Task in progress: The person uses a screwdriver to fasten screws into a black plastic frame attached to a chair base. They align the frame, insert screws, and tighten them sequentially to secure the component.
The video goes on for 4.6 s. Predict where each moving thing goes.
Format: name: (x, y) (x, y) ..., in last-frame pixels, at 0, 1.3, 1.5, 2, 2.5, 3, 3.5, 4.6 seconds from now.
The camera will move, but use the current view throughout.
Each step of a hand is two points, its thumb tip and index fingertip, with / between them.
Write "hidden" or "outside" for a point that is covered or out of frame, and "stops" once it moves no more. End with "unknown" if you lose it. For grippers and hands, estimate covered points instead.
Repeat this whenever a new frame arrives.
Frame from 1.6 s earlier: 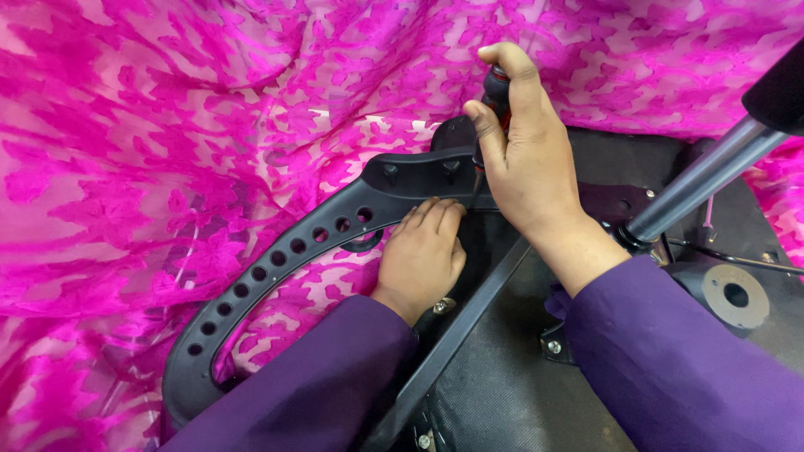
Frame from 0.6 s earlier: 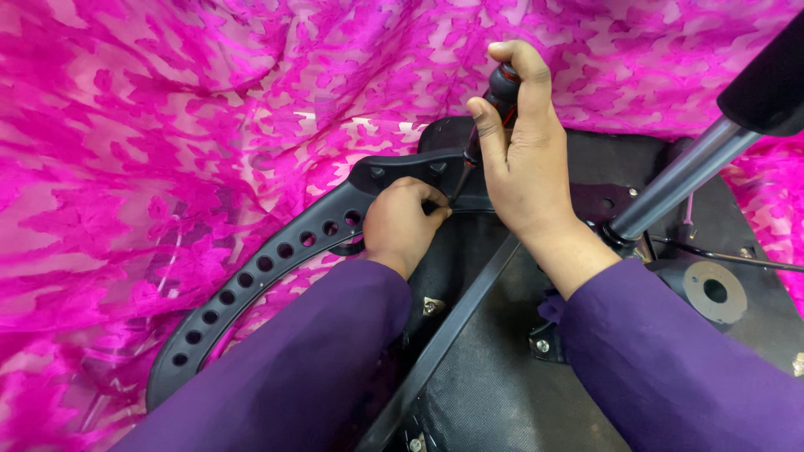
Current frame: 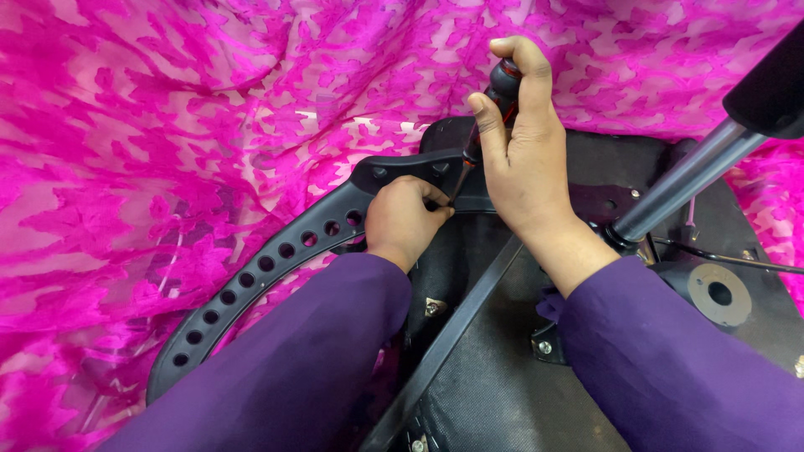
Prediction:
red and black screwdriver: (480, 128) (510, 132) (579, 150) (553, 170) (533, 165) (505, 142) (489, 128) (468, 121)
right hand: (469, 97)/(501, 51) (515, 116)/(562, 61) (594, 134)/(664, 99) (573, 154)/(635, 122) (543, 150)/(602, 117) (510, 115)/(554, 68) (481, 103)/(517, 48) (449, 106)/(477, 47)

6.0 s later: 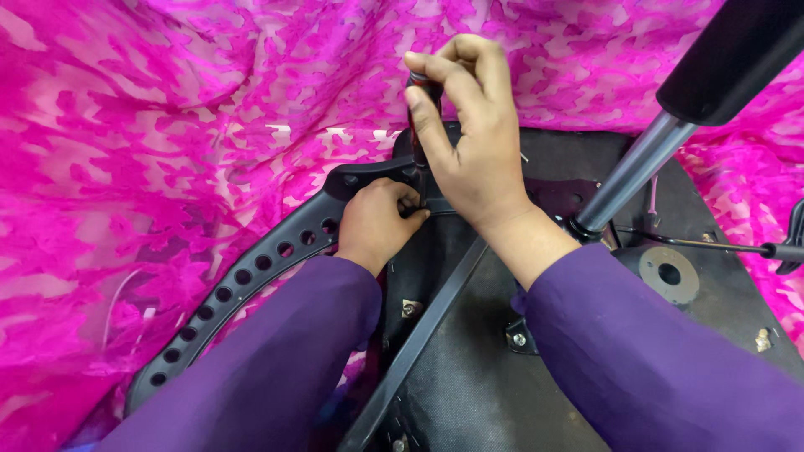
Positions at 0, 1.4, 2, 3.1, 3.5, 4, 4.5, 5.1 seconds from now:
red and black screwdriver: (418, 136) (420, 130) (423, 122) (406, 114) (407, 122) (407, 118) stops
black plastic armrest frame with holes: (345, 212) (341, 205) (338, 201) stops
left hand: (425, 218)/(415, 205) (418, 215)/(410, 193) (413, 209)/(413, 188) (406, 201)/(363, 148) (409, 205)/(364, 148) (412, 212)/(363, 150) (413, 210)/(362, 149) (415, 205)/(362, 148)
right hand: (412, 97)/(415, 63) (420, 109)/(424, 77) (413, 98)/(424, 54) (402, 70)/(396, 36) (387, 85)/(395, 56) (398, 91)/(392, 37) (384, 87)/(388, 35) (375, 88)/(385, 33)

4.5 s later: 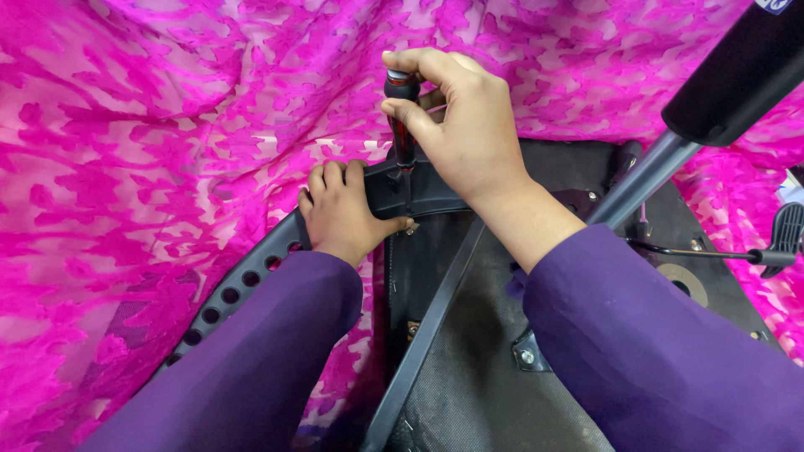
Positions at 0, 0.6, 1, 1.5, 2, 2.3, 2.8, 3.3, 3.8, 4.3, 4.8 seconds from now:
right hand: (386, 106)/(390, 54) (377, 107)/(388, 52) (390, 91)/(376, 37) (398, 80)/(379, 56) (373, 89)/(377, 62) (382, 98)/(387, 63) (394, 94)/(383, 44) (380, 99)/(387, 60) (381, 92)/(395, 67) (382, 100)/(395, 68) (394, 96)/(390, 55)

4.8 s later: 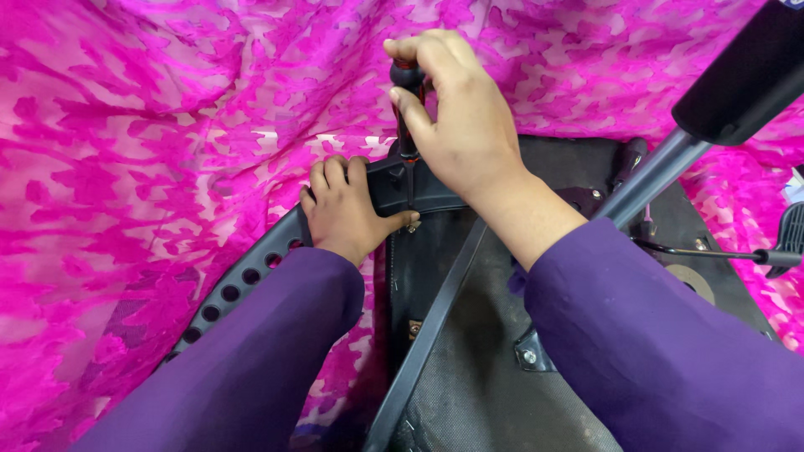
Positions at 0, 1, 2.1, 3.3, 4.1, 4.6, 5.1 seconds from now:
red and black screwdriver: (407, 131) (415, 134) (551, 176) (535, 133) (528, 124) (524, 113) (506, 119)
left hand: (415, 221)/(357, 161) (414, 222)/(356, 162) (411, 211)/(364, 161) (471, 220)/(472, 195) (472, 209)/(471, 196) (466, 208)/(470, 190) (471, 209)/(465, 193)
right hand: (398, 92)/(395, 49) (410, 110)/(415, 40) (576, 152)/(592, 128) (520, 114)/(566, 65) (516, 117)/(551, 51) (526, 86)/(562, 14) (494, 89)/(515, 27)

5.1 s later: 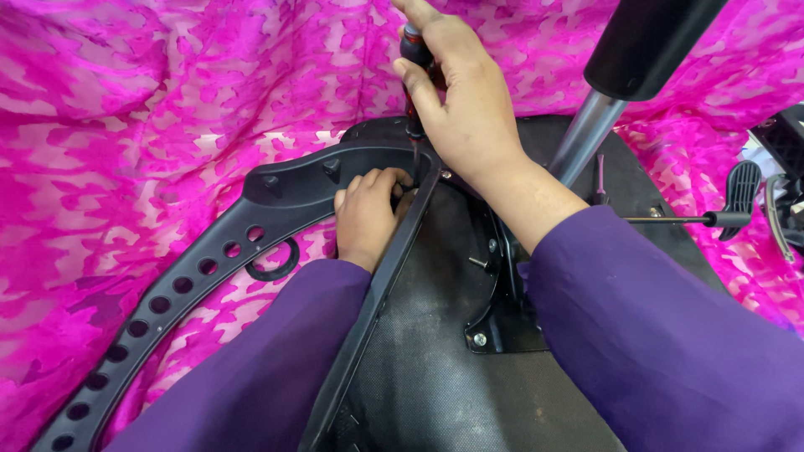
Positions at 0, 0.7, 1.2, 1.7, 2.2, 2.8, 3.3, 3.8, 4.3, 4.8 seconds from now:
red and black screwdriver: (415, 100) (406, 101) (405, 98) (414, 94) (410, 96) (418, 100) (420, 97) (400, 93) (426, 90) (425, 91)
right hand: (397, 70)/(403, 2) (375, 43)/(397, 29) (383, 46)/(397, 23) (411, 40)/(416, 8) (400, 44)/(404, 21) (401, 48)/(418, 24) (394, 47)/(419, 20) (397, 116)/(395, 9) (412, 109)/(425, 2) (409, 100)/(427, 7)

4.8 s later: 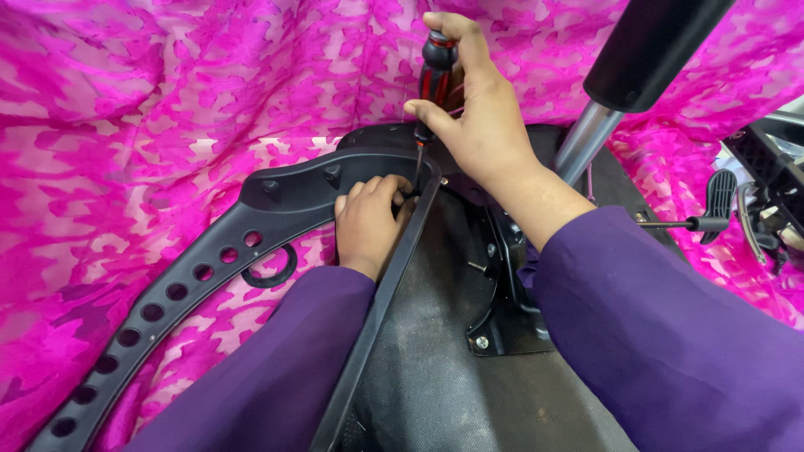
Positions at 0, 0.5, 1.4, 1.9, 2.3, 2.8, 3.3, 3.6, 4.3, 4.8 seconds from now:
red and black screwdriver: (430, 100) (419, 103) (490, 112) (496, 117) (495, 115) (490, 123) (490, 123) (492, 114) (464, 130) (426, 127)
black plastic armrest frame with holes: (269, 221) (269, 221) (269, 216) (272, 217) (266, 221) (268, 222) (272, 221) (272, 211) (371, 172) (366, 173)
left hand: (413, 205)/(409, 191) (411, 204)/(407, 189) (400, 215)/(410, 197) (398, 210)/(413, 183) (386, 222)/(393, 187) (288, 256)/(246, 181) (258, 274)/(239, 206) (267, 264)/(235, 204) (358, 227)/(343, 157) (371, 219)/(363, 185)
right hand: (413, 109)/(435, 20) (394, 104)/(415, 28) (498, 72)/(540, 31) (518, 91)/(546, 56) (527, 80)/(552, 54) (534, 75)/(539, 46) (530, 80)/(535, 52) (535, 71)/(540, 53) (472, 127)/(510, 61) (430, 111)/(465, 42)

